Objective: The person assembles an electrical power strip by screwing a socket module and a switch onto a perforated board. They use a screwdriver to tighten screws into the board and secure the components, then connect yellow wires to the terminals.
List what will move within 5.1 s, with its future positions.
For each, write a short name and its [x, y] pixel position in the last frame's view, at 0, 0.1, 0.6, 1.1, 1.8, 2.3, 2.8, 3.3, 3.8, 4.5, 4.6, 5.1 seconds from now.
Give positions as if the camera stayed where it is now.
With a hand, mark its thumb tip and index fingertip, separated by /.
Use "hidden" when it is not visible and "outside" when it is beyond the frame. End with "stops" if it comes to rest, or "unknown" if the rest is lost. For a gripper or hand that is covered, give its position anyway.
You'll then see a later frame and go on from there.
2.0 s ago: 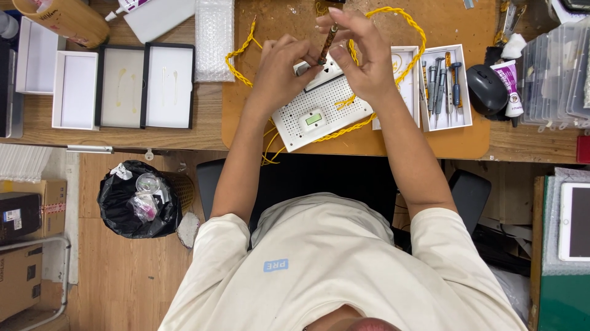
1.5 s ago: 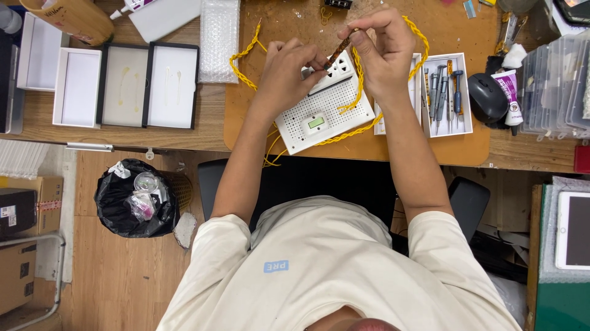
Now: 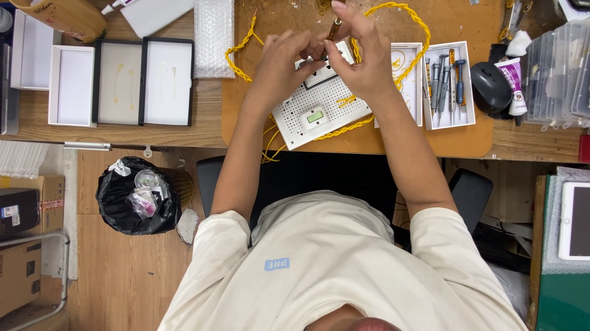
amber precision screwdriver: [333, 32] [330, 36] [333, 31] [333, 31] [334, 31] [336, 29] stops
left hand: [323, 65]/[314, 60] [321, 66]/[312, 60] [325, 66]/[320, 60] [326, 68]/[317, 59] [326, 68]/[319, 61] [325, 69]/[319, 62] [325, 68]/[320, 60] [327, 67]/[326, 52] [325, 67]/[322, 57] [324, 67]/[314, 64] [324, 67]/[321, 57] [324, 67]/[321, 59]
right hand: [323, 42]/[337, 10] [317, 45]/[333, 14] [325, 39]/[341, 3] [326, 40]/[341, 4] [327, 41]/[345, 0] [327, 42]/outside [331, 41]/outside [322, 48]/[341, 2] [324, 46]/[346, 3] [335, 41]/outside [325, 46]/outside [324, 43]/[330, 11]

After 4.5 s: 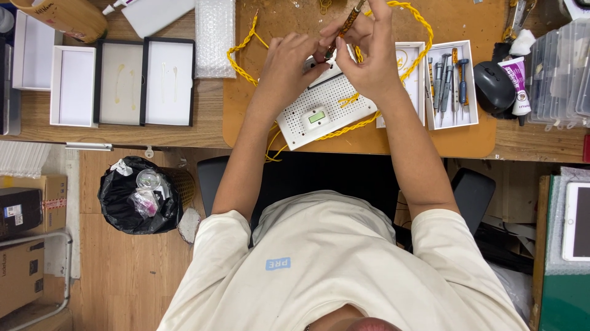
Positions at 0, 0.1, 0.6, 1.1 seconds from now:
right hand: [336, 39]/outside [327, 45]/outside [326, 42]/[332, 9] [333, 39]/[333, 4]

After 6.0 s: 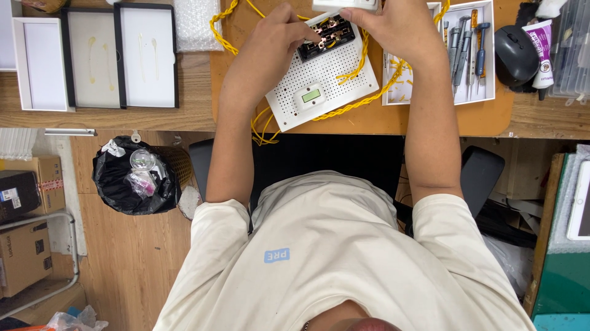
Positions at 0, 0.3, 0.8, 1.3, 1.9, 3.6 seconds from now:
white three-outlet socket cover: [345, 4] [347, 4] [346, 2] [338, 8] [336, 7] [330, 30]
left hand: [302, 39]/[317, 37] [303, 39]/[316, 36] [302, 38]/[317, 37] [284, 23]/[289, 17] [277, 4]/[274, 5] outside
right hand: [346, 11]/outside [349, 15]/outside [349, 15]/outside [342, 25]/outside [346, 14]/outside [337, 42]/[342, 16]

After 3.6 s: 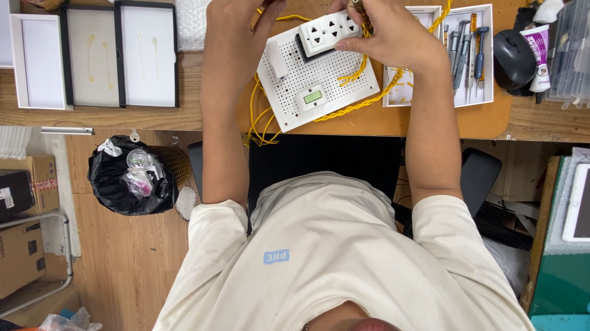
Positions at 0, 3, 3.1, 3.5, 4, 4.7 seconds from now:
amber precision screwdriver: [360, 9] [359, 10] [357, 11] [354, 16] [355, 22] [383, 6]
white three-outlet socket cover: [331, 32] [328, 33] [327, 34] [327, 34] [325, 23] [340, 16]
right hand: [338, 43]/[343, 18] [338, 42]/[335, 17] [337, 43]/[355, 24] [339, 43]/[364, 26] [331, 35]/[356, 17] [346, 28]/[378, 12]

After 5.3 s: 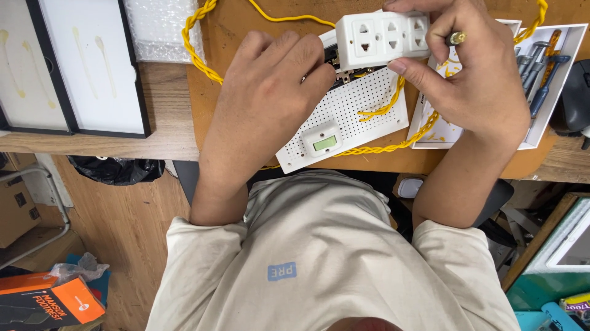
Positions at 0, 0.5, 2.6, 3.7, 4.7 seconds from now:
amber precision screwdriver: [454, 39] [423, 59] hidden [407, 22] [461, 16]
white three-outlet socket cover: [386, 38] [363, 60] [361, 61] [365, 60] [361, 52]
left hand: [315, 57]/[310, 84] [292, 69]/[298, 63] [371, 60]/[372, 56] [369, 52]/[374, 45] [357, 80]/[382, 25]
right hand: [392, 56]/[446, 54] [369, 75]/[424, 69] [440, 20]/[441, 56] [385, 42]/[391, 40] outside

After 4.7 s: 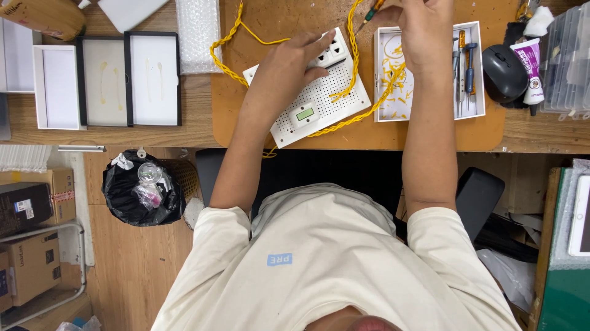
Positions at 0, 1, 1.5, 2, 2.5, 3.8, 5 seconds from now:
amber precision screwdriver: [372, 11] [339, 29] [337, 30] [342, 23] stops
left hand: [326, 73]/[332, 32] [325, 71]/[321, 35] [325, 72]/[323, 33] [326, 74]/[325, 29] [326, 72]/[324, 49] [326, 67]/[326, 33] [301, 90]/[315, 42]
right hand: outside [345, 11]/[339, 16] [344, 14]/[336, 21] [333, 23]/[339, 11] [327, 28]/outside [340, 22]/outside [335, 29]/outside

